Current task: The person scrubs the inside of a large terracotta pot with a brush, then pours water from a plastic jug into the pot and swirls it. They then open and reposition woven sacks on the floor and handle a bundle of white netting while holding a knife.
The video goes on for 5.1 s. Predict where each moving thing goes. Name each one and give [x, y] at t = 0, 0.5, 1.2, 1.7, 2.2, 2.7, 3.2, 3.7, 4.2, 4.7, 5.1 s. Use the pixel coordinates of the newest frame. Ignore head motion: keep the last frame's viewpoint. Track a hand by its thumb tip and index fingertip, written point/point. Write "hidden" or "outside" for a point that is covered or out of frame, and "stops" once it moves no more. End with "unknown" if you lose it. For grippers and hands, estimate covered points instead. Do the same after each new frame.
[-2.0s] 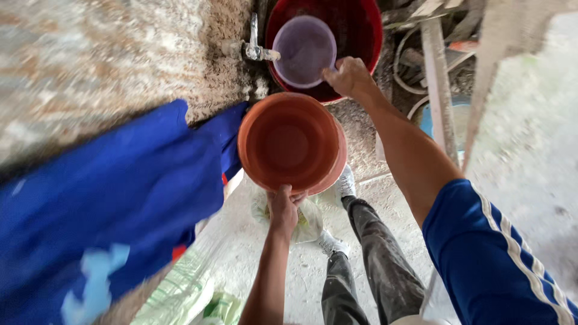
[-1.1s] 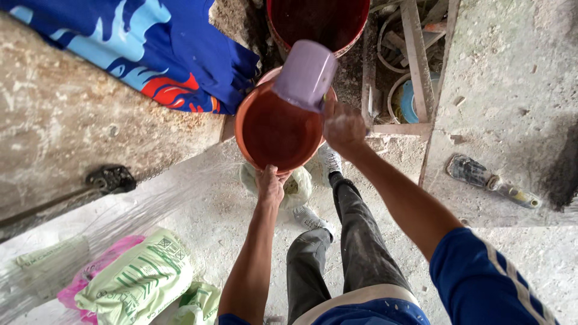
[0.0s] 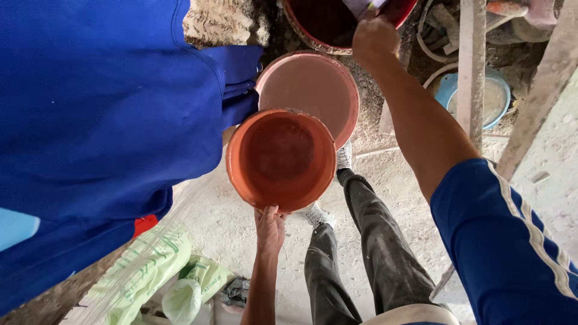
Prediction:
orange terracotta-coloured pot: [281, 161] [283, 145] [286, 128] [284, 130] [281, 142] [277, 147] [263, 212] [221, 256] [212, 238] [202, 243] [200, 245]
purple plastic jug: [363, 5] [362, 1] [348, 89] [339, 93] [353, 21] [355, 28] [355, 28] hidden hidden hidden hidden
near-empty green sack with rolled rim: [191, 291] [191, 291] [191, 291] [191, 291] [191, 291] [191, 291] [191, 291] [191, 291] [191, 291] [191, 276] [158, 303]
left hand: [276, 203]/[265, 188] [279, 192]/[261, 172] [281, 183]/[263, 161] [281, 185]/[259, 163] [277, 190]/[262, 169] [271, 186]/[262, 184] [238, 252]/[241, 248] [211, 289]/[212, 287] [206, 260]/[207, 261] [190, 287]/[201, 286] outside
right hand: [362, 35]/[378, 14] [375, 42]/[377, 52] [365, 147]/[383, 126] [355, 157]/[369, 136] [363, 45]/[356, 49] [273, 105]/[281, 86] [262, 191]/[283, 190] [204, 243]/[215, 234] [199, 229]/[206, 221] [191, 246]/[190, 229] [189, 266]/[189, 247]

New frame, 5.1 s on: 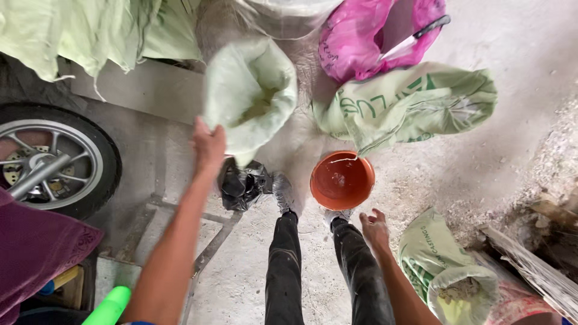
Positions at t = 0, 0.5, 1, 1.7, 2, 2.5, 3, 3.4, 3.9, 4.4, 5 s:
near-empty green sack with rolled rim: [250, 95] [169, 90] [158, 89] stops
green printed woven sack of powder: [406, 107] [406, 107] [415, 104] [369, 123] [320, 139] [261, 114] [273, 102] [276, 102] [270, 105] [266, 106] [258, 104]
black-handled knife: [417, 34] [417, 34] [417, 34] [417, 34] [417, 34] [417, 34] [417, 34] [409, 29] [364, 109] [280, 99] [287, 106]
left hand: [220, 123]/[206, 115] [129, 96]/[99, 77] [352, 108]/[337, 130] [320, 145]/[319, 156] [271, 188]/[276, 198] [271, 170]/[285, 177] [289, 132]/[262, 126] [278, 142]/[262, 141] [276, 89]/[268, 97] [273, 109]/[280, 111] [275, 119]/[281, 120]
right hand: [360, 208]/[376, 203] [415, 236]/[438, 234] [506, 57]/[487, 96] [425, 124]/[424, 136] [382, 114]/[383, 125] [268, 77]/[277, 65] [399, 26]/[396, 25] [410, 29]/[411, 23] [354, 123]/[362, 120] [288, 111]/[298, 108] [294, 109]/[302, 102]

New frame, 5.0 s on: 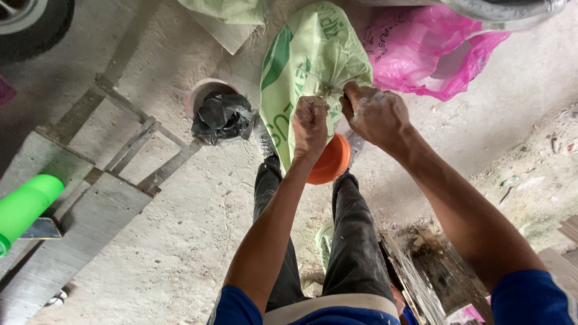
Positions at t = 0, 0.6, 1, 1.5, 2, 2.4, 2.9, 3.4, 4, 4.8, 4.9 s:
green printed woven sack of powder: [312, 72] [308, 72] [308, 77] [309, 87] [302, 90] [305, 88] [309, 87] [310, 95] [310, 98] stops
black-handled knife: [338, 90] [320, 94] [319, 98] [343, 106] [323, 162] [304, 183] [308, 147] [317, 177] [309, 190] [304, 182] [304, 186]
white stitching string: hidden hidden hidden hidden [285, 226] [283, 264] [283, 236] [284, 204] [287, 194] [295, 183] [296, 183]
left hand: [320, 96]/[322, 99] [307, 106]/[308, 106] [293, 100]/[294, 101] [300, 155]/[299, 157] [292, 283]/[289, 289] [283, 299]/[278, 310] [261, 201]/[262, 201] [262, 206]/[271, 210] [291, 180]/[287, 178] [296, 180]/[300, 181] [297, 180]/[299, 181]
right hand: [343, 98]/[354, 95] [331, 108]/[342, 106] [331, 110]/[343, 106] [345, 129]/[351, 130] [305, 178]/[312, 183] [286, 195]/[291, 201] [287, 156]/[295, 158] [289, 186]/[296, 193] [280, 201]/[290, 199] [305, 189]/[312, 189] [306, 193]/[314, 192]

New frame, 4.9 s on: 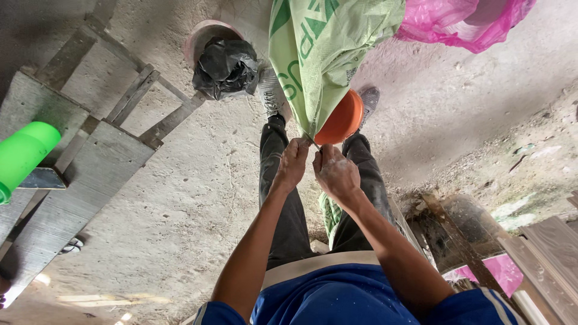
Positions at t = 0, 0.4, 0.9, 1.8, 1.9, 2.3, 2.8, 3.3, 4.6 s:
green printed woven sack of powder: [327, 45] [329, 47] [325, 36] [322, 38] [319, 47] [319, 37] [315, 36] [318, 43] [301, 35]
black-handled knife: [315, 144] [331, 160] [297, 138] [284, 143] [286, 150] [287, 148] [316, 162] [304, 165] outside
white stitching string: [306, 142] [302, 149] [281, 150] [281, 162] [282, 165] [279, 173] [277, 178] [282, 188] [385, 147]
left hand: [308, 139]/[309, 140] [306, 151]/[309, 156] [295, 166]/[294, 167] [281, 181]/[280, 184] [281, 183]/[278, 188] [274, 202]/[274, 201] [275, 205]/[271, 210] [277, 222]/[273, 227] [377, 169]/[372, 167]
right hand: [317, 152]/[325, 151] [337, 179]/[344, 177] [306, 154]/[317, 154] [295, 159]/[302, 155] [299, 168]/[306, 165] [300, 166]/[308, 164] [329, 180]/[334, 178] [323, 182]/[322, 176] [445, 66]/[449, 52]

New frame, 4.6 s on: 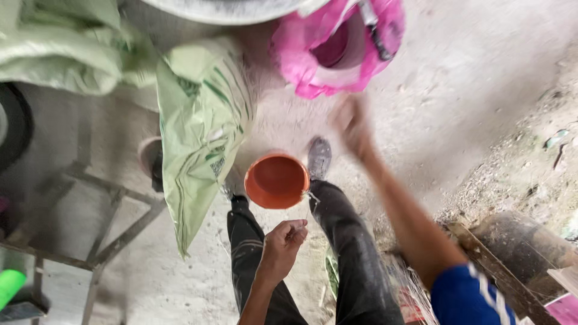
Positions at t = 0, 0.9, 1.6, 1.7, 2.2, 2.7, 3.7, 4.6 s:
green printed woven sack of powder: [203, 126] [203, 126] [203, 126] [203, 126] [203, 126] [204, 130] [213, 124] [186, 127]
left hand: [306, 229]/[305, 227] [255, 287]/[250, 279] [228, 318]/[219, 315] [218, 317]/[209, 308] [148, 204]/[145, 186] [210, 138]/[190, 120] [204, 170]/[201, 152] [127, 87]/[117, 69]
right hand: [335, 111]/[340, 95] [351, 314]/[345, 305] outside outside/[336, 322] [245, 245]/[254, 233] [188, 138]/[208, 126] [215, 174]/[223, 159] [209, 124]/[214, 98]

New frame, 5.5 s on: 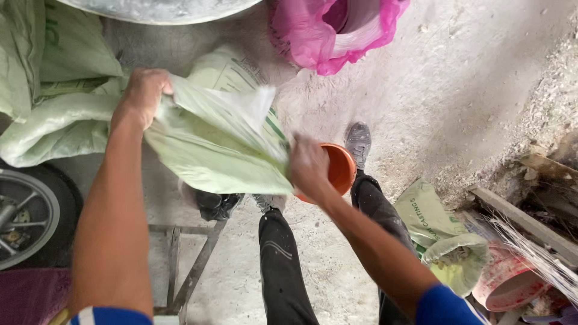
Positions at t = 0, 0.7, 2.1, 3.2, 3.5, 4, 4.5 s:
green printed woven sack of powder: [221, 126] [222, 131] [233, 120] [235, 126] [232, 126] [224, 121] [231, 114]
left hand: [177, 74]/[181, 80] [207, 188]/[209, 168] [178, 161]/[149, 162] [223, 181]/[221, 173] [214, 167]/[225, 149] [180, 113]/[171, 113] [169, 107]/[179, 114]
right hand: [285, 155]/[286, 137] [295, 154]/[292, 147] [260, 62]/[298, 35] [296, 130]/[291, 127] [264, 136]/[263, 129] [246, 119]/[267, 96] [278, 24]/[284, 22]

